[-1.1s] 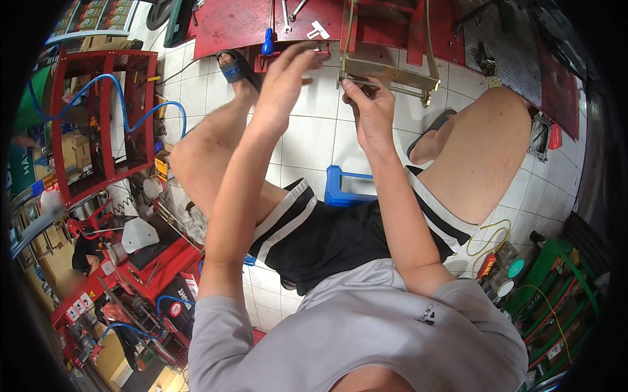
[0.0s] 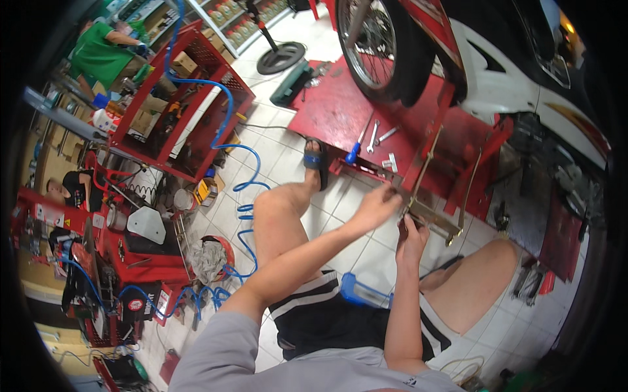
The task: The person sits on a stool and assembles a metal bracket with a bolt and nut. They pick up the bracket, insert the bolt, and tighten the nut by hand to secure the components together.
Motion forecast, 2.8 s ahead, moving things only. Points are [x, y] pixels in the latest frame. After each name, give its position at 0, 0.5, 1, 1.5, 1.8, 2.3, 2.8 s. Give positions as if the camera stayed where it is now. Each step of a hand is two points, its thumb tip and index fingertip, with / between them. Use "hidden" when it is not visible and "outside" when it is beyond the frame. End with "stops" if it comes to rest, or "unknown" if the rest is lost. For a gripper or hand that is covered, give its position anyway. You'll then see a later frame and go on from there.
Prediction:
left hand: [398, 197]/[397, 189] [402, 207]/[397, 193] [408, 202]/[405, 199] [401, 193]/[400, 196] [401, 198]/[402, 194] [403, 203]/[404, 198] [403, 196]/[404, 190]

